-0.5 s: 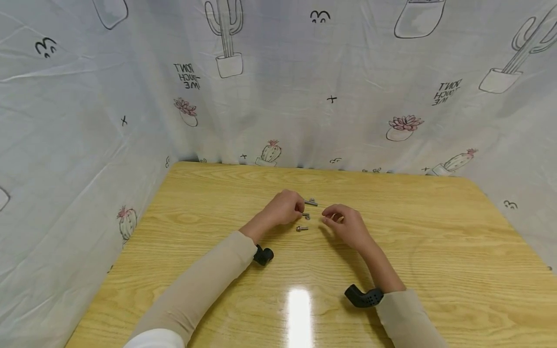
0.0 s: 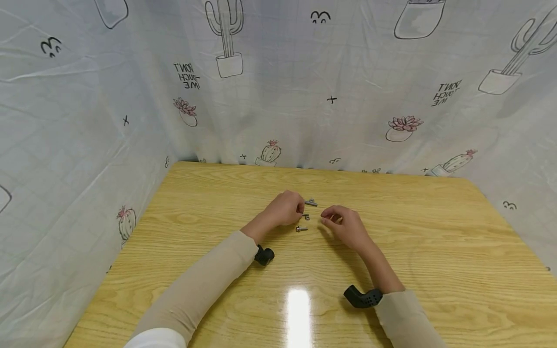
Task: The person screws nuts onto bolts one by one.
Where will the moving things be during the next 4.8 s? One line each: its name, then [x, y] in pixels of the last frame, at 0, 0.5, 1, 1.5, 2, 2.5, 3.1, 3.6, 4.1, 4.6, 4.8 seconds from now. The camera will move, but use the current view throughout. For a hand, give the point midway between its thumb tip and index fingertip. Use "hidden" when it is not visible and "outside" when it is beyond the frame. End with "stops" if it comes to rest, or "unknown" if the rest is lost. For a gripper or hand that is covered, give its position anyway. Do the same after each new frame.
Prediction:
silver bolt: [304, 215] [301, 214] [292, 217] [288, 218] [289, 217] [297, 215] [301, 210] stops
small silver nut: [307, 218] [307, 218] [307, 218] [304, 219] [304, 219] [308, 210] stops
left hand: [298, 217] [295, 216] [287, 218] [283, 221] [283, 220] [292, 218] [296, 213] [297, 210] stops
right hand: [319, 220] [313, 221] [304, 222] [301, 222] [301, 221] [305, 213] [307, 208] [306, 208] [308, 206] [309, 210] [311, 212]

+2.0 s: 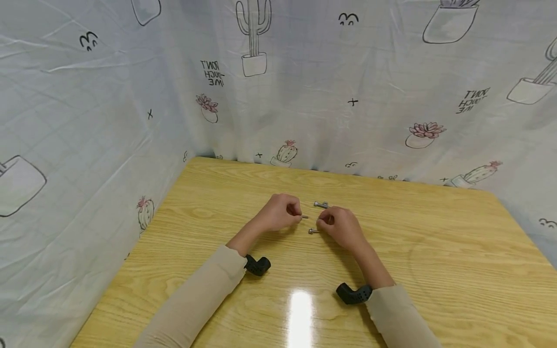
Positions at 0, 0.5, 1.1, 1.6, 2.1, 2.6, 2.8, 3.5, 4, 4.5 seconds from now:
silver bolt: [305, 217] [313, 216] [318, 211] [319, 208] [321, 207] [321, 209] [322, 210] [325, 215] [320, 209] [321, 210]
small silver nut: [319, 220] [324, 212] [326, 209] [324, 208] [326, 207] [326, 209] [327, 211] [330, 215] [323, 209] [326, 210]
left hand: [299, 220] [308, 218] [312, 214] [314, 211] [316, 209] [316, 211] [317, 213] [319, 217] [315, 212] [316, 212]
right hand: [316, 223] [321, 214] [324, 209] [323, 209] [324, 208] [325, 211] [327, 213] [332, 217] [324, 210] [326, 213]

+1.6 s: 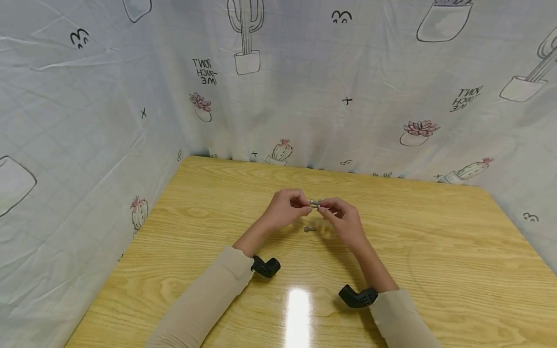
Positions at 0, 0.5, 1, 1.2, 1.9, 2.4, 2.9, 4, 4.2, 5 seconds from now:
right hand: [317, 208] [319, 207] [320, 210] [322, 212] [326, 216] [318, 209] stops

